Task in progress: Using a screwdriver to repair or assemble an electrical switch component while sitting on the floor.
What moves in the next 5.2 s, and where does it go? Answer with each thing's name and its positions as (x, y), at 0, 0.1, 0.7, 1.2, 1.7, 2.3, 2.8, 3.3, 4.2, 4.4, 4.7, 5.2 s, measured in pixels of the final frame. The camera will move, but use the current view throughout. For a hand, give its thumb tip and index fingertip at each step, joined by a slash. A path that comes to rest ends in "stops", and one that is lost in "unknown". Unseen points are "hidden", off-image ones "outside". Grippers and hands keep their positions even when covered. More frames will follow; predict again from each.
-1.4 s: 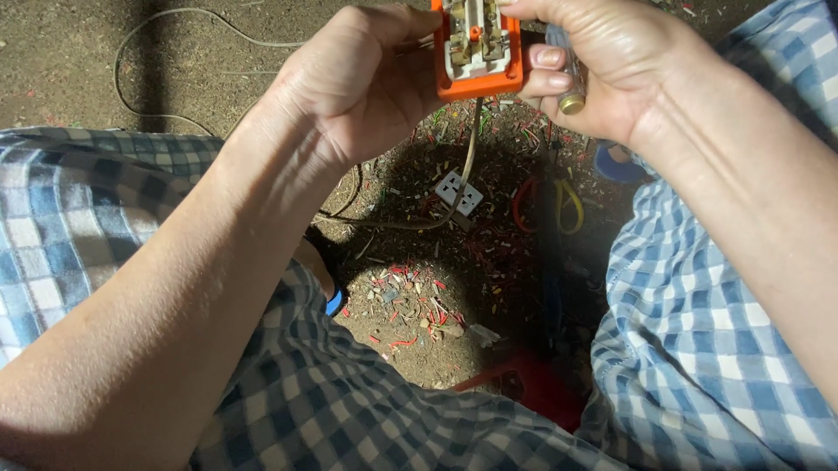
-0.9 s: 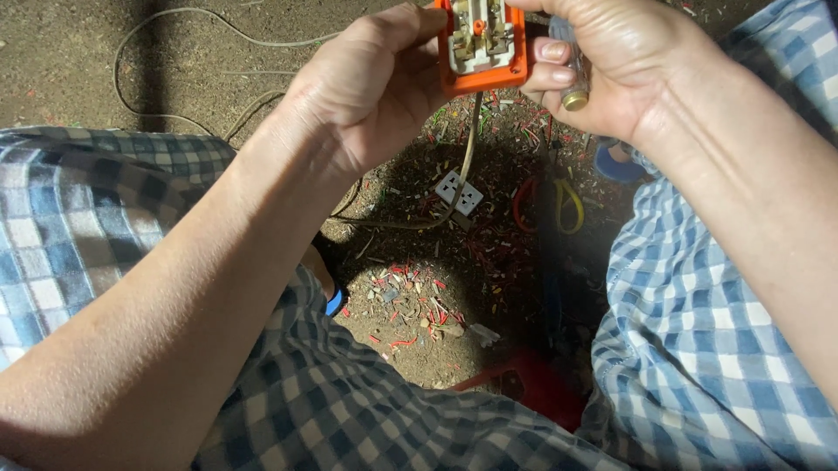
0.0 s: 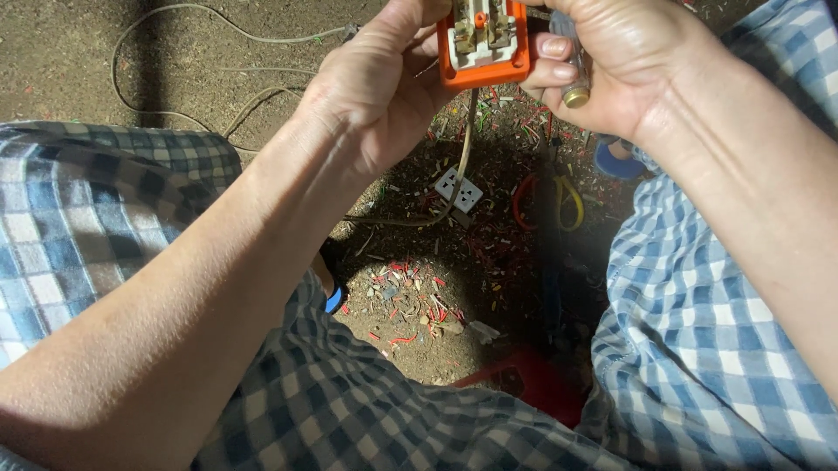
orange socket housing: (481, 24) (477, 25) (477, 21) (473, 26) (473, 28) (471, 25) (470, 30) (468, 43) (346, 16) (320, 10) (420, 72) (452, 82)
clear tester screwdriver: (568, 55) (565, 57) (564, 54) (560, 57) (560, 58) (557, 56) (556, 61) (549, 66) (575, 58) (563, 67) (540, 78) (523, 79)
beige power cord: (436, 218) (438, 218) (434, 218) (431, 218) (434, 218) (433, 216) (435, 218) (437, 217) (396, 186) (388, 180) (403, 198) (412, 200)
left hand: (436, 0)/(453, 10) (437, 5)/(454, 15) outside/(453, 4) (421, 1)/(447, 6) (423, 8)/(448, 11) outside/(450, 1) (426, 13)/(452, 11) (429, 32)/(460, 35) unknown
right hand: outside outside outside outside (505, 1)/(500, 2) outside/(491, 2) outside/(492, 2) (494, 16)/(484, 5) (529, 13)/(518, 12) (524, 38)/(513, 32) (508, 49)/(496, 45) (495, 25)/(483, 43)

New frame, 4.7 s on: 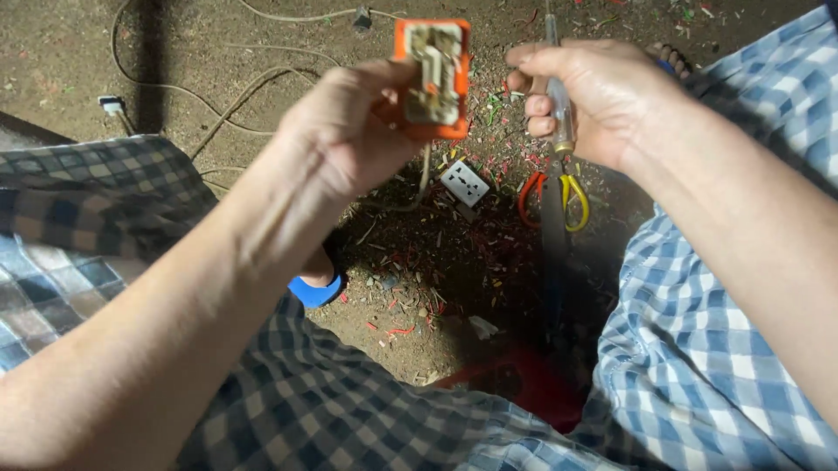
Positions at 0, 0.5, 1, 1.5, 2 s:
orange socket housing: (432, 79) (464, 89) stops
clear tester screwdriver: (557, 89) (539, 90) stops
left hand: (403, 62)/(412, 59) (434, 72)/(450, 76) (445, 72)/(464, 63) (423, 76)/(449, 74) (433, 74)/(452, 71)
right hand: (525, 58)/(512, 52) (513, 33)/(499, 50) (509, 32)/(502, 55) (505, 36)/(506, 63) (504, 26)/(501, 56)

